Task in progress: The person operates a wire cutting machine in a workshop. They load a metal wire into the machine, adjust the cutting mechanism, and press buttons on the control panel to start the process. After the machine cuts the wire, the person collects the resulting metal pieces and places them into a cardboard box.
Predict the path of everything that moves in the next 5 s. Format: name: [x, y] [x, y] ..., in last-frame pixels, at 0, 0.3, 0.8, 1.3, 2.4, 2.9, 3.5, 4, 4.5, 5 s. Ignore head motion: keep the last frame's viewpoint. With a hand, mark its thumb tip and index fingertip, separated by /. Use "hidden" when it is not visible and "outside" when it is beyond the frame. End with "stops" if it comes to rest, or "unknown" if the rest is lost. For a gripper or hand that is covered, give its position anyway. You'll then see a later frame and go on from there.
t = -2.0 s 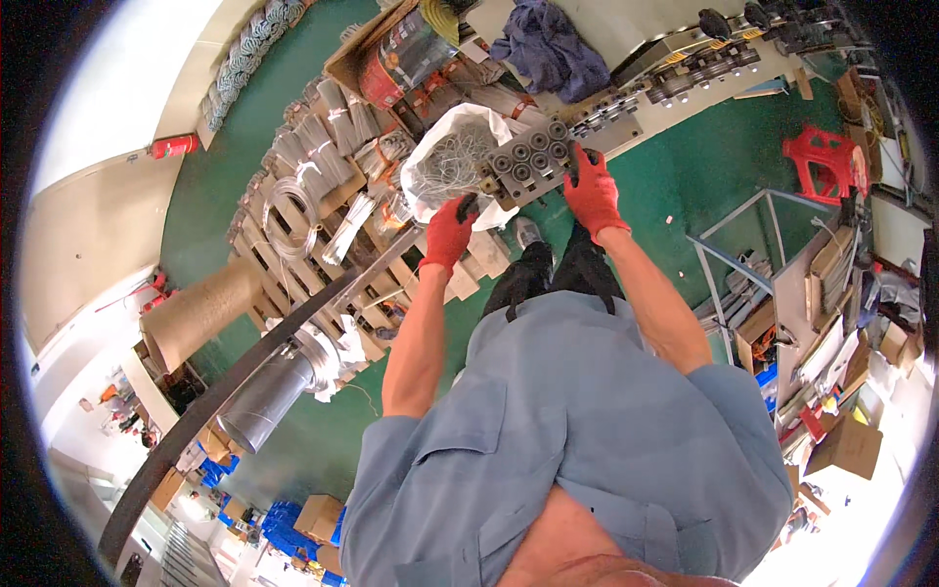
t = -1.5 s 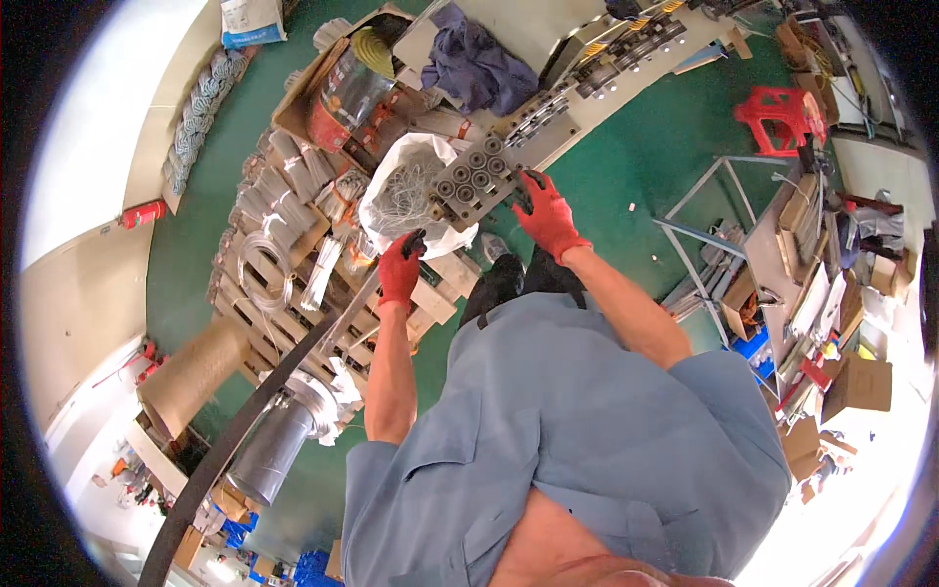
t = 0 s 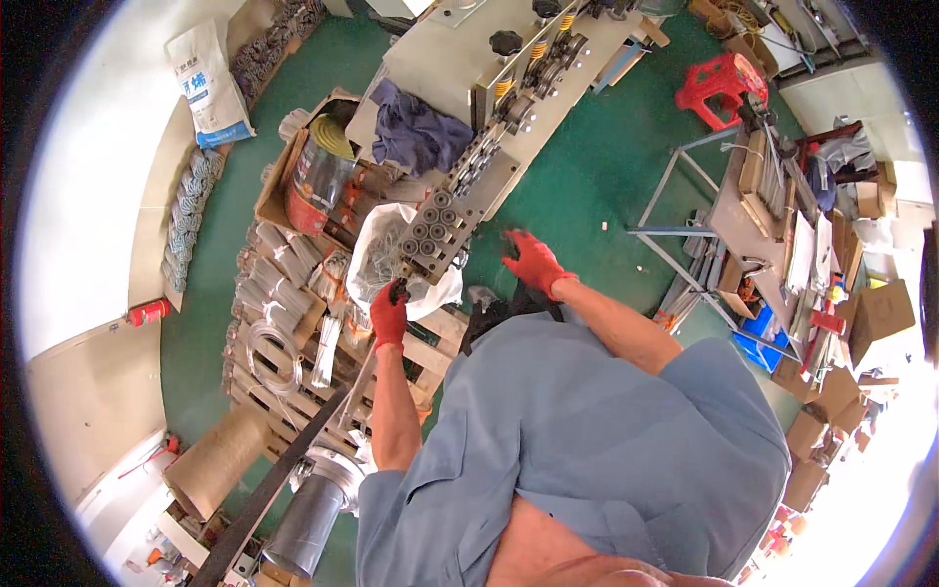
long thin metal feed wire: [405, 279] [403, 282] [405, 272] [402, 280] [493, 136] [505, 131] [536, 93] [535, 85] [532, 80] [541, 73]
left hand: [402, 293]/[397, 281] [402, 305]/[396, 291] [399, 292]/[397, 280] [397, 302]/[392, 289] [386, 312]/[370, 294] [516, 178]/[500, 161] [561, 94]/[523, 86] [560, 88]/[529, 84] [563, 81]/[543, 77] [562, 80]/[542, 75]
right hand: [503, 258]/[508, 231] [503, 257]/[507, 229] [516, 253]/[521, 231] [533, 101]/[528, 104] [569, 81]/[563, 81] [567, 63]/[559, 62] [587, 33]/[582, 34] [587, 28]/[582, 30] [564, 48]/[559, 53] [571, 41]/[567, 45]

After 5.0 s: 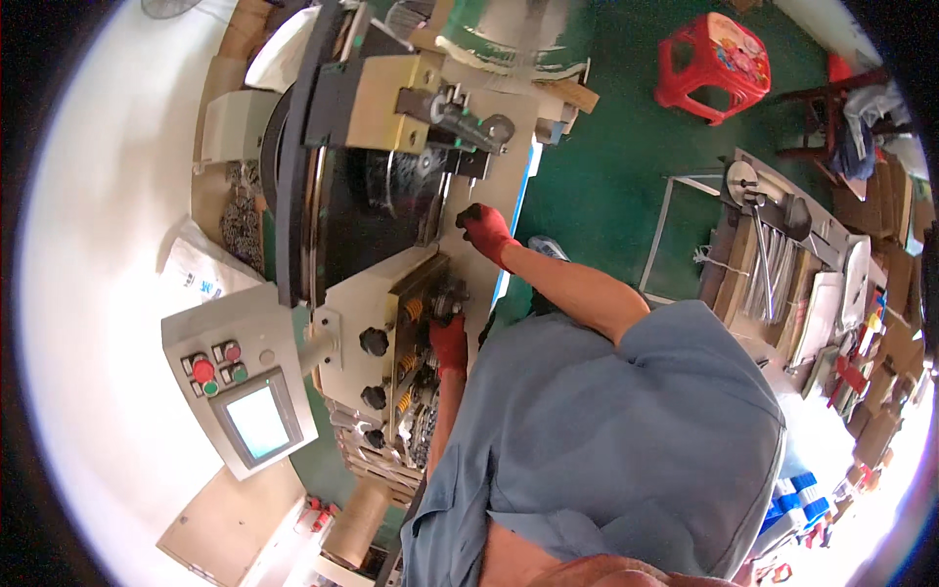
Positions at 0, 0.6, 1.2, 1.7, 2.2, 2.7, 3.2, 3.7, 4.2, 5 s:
long thin metal feed wire: [439, 317] [437, 329] [453, 320] [451, 347] [458, 338] [461, 331] [458, 333] [457, 329] [456, 330] [451, 335]
black star-shaped adjustment knob: [374, 340] [374, 340] [374, 340] [374, 340] [374, 340] [374, 340] [374, 340] [365, 358] [375, 307] [381, 304]
left hand: [462, 314]/[445, 303] [457, 316]/[440, 304] [477, 304]/[448, 302] [471, 307]/[463, 297] [476, 285]/[470, 281] [474, 282]/[475, 277] [471, 282]/[465, 282] [470, 280]/[466, 277] [467, 283]/[464, 280] [463, 285]/[461, 284]
right hand: [462, 218]/[461, 221] [453, 217]/[458, 221] [465, 271]/[461, 268] [470, 251]/[465, 251] [470, 245]/[465, 248] [485, 252]/[482, 244] [392, 333]/[348, 331] [384, 344]/[336, 347] [390, 300]/[344, 285] [407, 291]/[363, 292]

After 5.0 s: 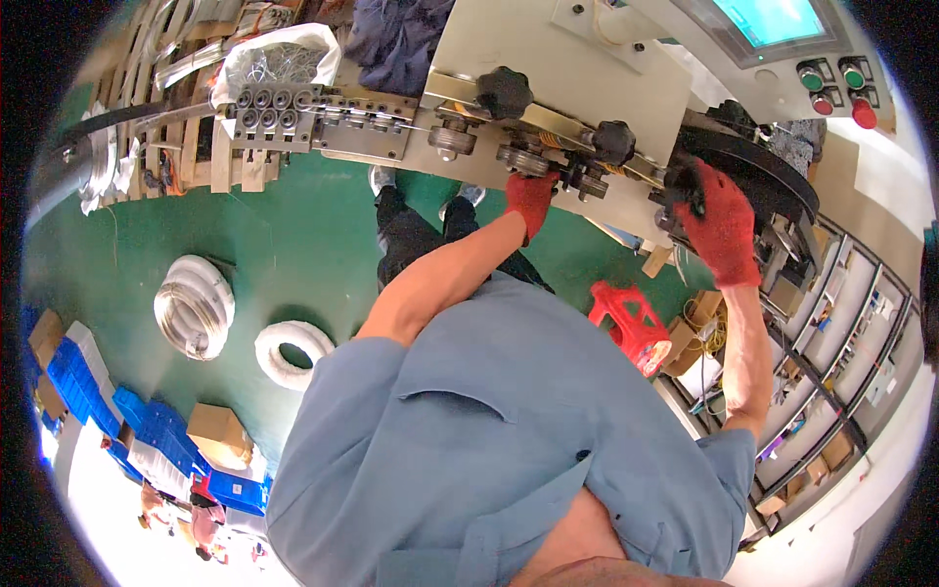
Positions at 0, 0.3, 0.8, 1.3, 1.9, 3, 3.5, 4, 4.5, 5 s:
long thin metal feed wire: [486, 144] [487, 146] [491, 142] [423, 124] stops
left hand: [556, 172]/[550, 165] [545, 189]/[541, 179] [511, 169]/[502, 164] [506, 161]/[500, 149] [497, 161]/[492, 162] [452, 168]/[453, 168] [445, 162]/[446, 162] [447, 162]/[449, 162] [442, 161]/[442, 159] [426, 162]/[426, 159]
right hand: [684, 216]/[691, 162] [681, 209]/[685, 154] [680, 181]/[707, 165] [629, 165]/[628, 103] [618, 171]/[607, 107] [632, 173]/[608, 108] [627, 173]/[621, 104] [626, 168]/[622, 117] [609, 156]/[639, 119] [562, 109]/[559, 22]

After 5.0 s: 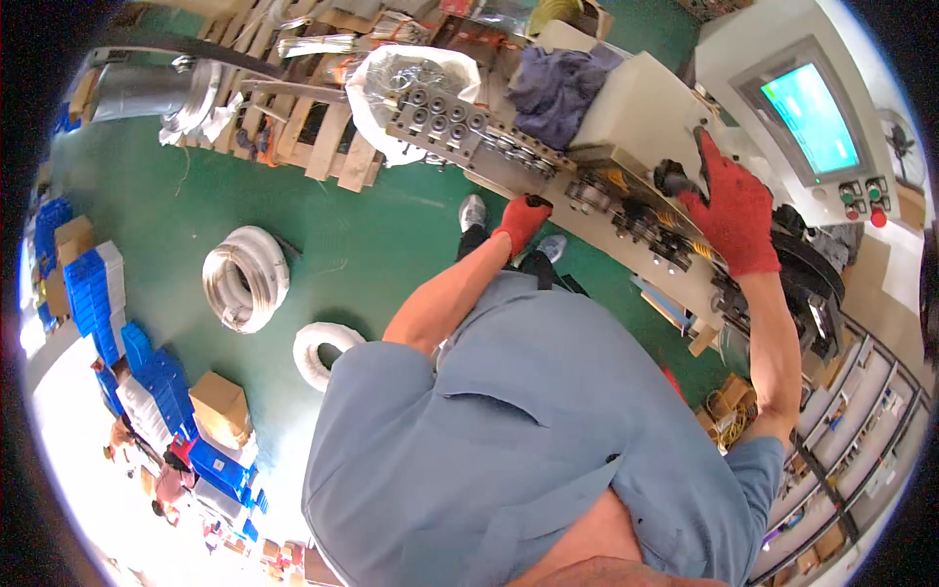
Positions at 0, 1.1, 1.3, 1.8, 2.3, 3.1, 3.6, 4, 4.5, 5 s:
left hand: [549, 209]/[546, 207] [525, 204]/[523, 200] [496, 204]/[495, 203] [476, 214]/[477, 216] [481, 216]/[476, 219] [473, 220]/[474, 223] [483, 206]/[481, 210] [482, 210]/[480, 215] [465, 223]/[463, 226] [469, 199]/[469, 199]
right hand: [693, 196]/[704, 134] [673, 191]/[679, 142] [675, 200]/[664, 150] [673, 192]/[670, 133] [683, 195]/[667, 145] [642, 200]/[672, 156] [733, 279]/[748, 245] [740, 203]/[781, 176] [743, 170]/[789, 152] [784, 193]/[831, 197]

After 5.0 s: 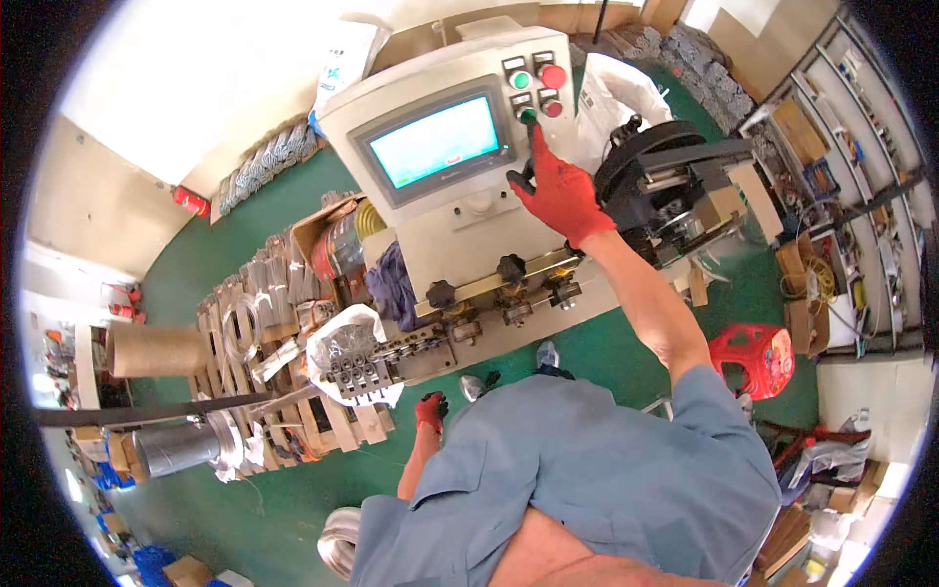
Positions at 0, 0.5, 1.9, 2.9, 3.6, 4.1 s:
left hand: [438, 392]/[439, 392] [438, 411]/[437, 409] [440, 407]/[440, 406] [439, 414]/[440, 413] [495, 390]/[496, 388] [497, 398]/[497, 397]
right hand: [515, 182]/[539, 123] [488, 190]/[512, 134] [487, 184]/[501, 136] [521, 189]/[532, 136] [634, 387]/[638, 375] [630, 383]/[633, 371]

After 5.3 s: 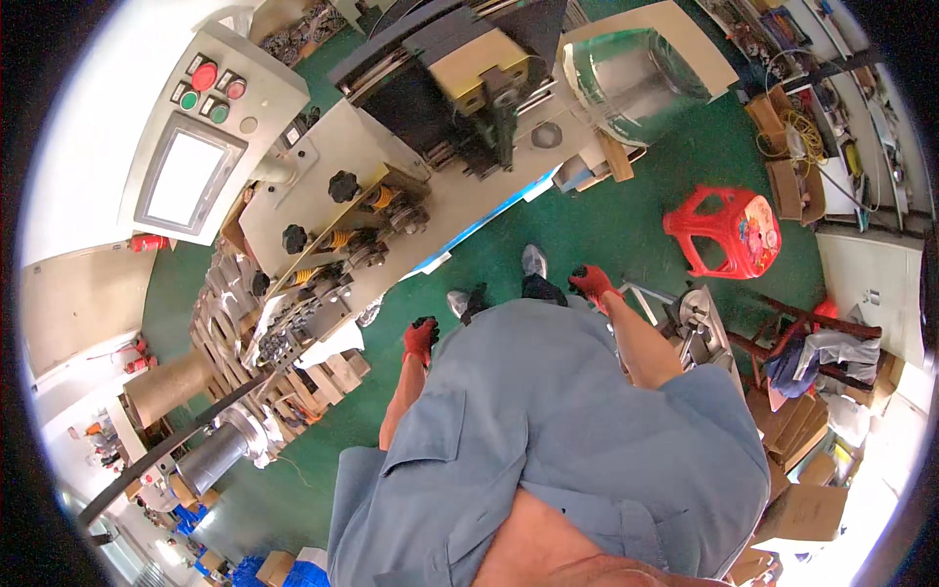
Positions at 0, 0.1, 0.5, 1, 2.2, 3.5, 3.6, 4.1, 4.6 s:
bundle of cut wire pieces: [634, 95] [634, 95] [634, 95] [634, 95] [634, 95] [634, 95] [634, 95] [603, 117] [623, 152]
left hand: [431, 318]/[433, 318] [436, 316]/[438, 316] [450, 310]/[451, 311] [460, 314]/[462, 316] [569, 267]/[568, 269] [670, 187]/[661, 190] [673, 172]/[664, 176] [666, 143]/[655, 148] [660, 136]/[646, 141]
right hand: [568, 281]/[575, 275] [573, 277]/[578, 272] [592, 267]/[592, 264] [607, 263]/[607, 262] [592, 128]/[582, 119] [647, 60]/[641, 59] [658, 51]/[650, 47] [619, 102]/[603, 86] [647, 133]/[633, 128]

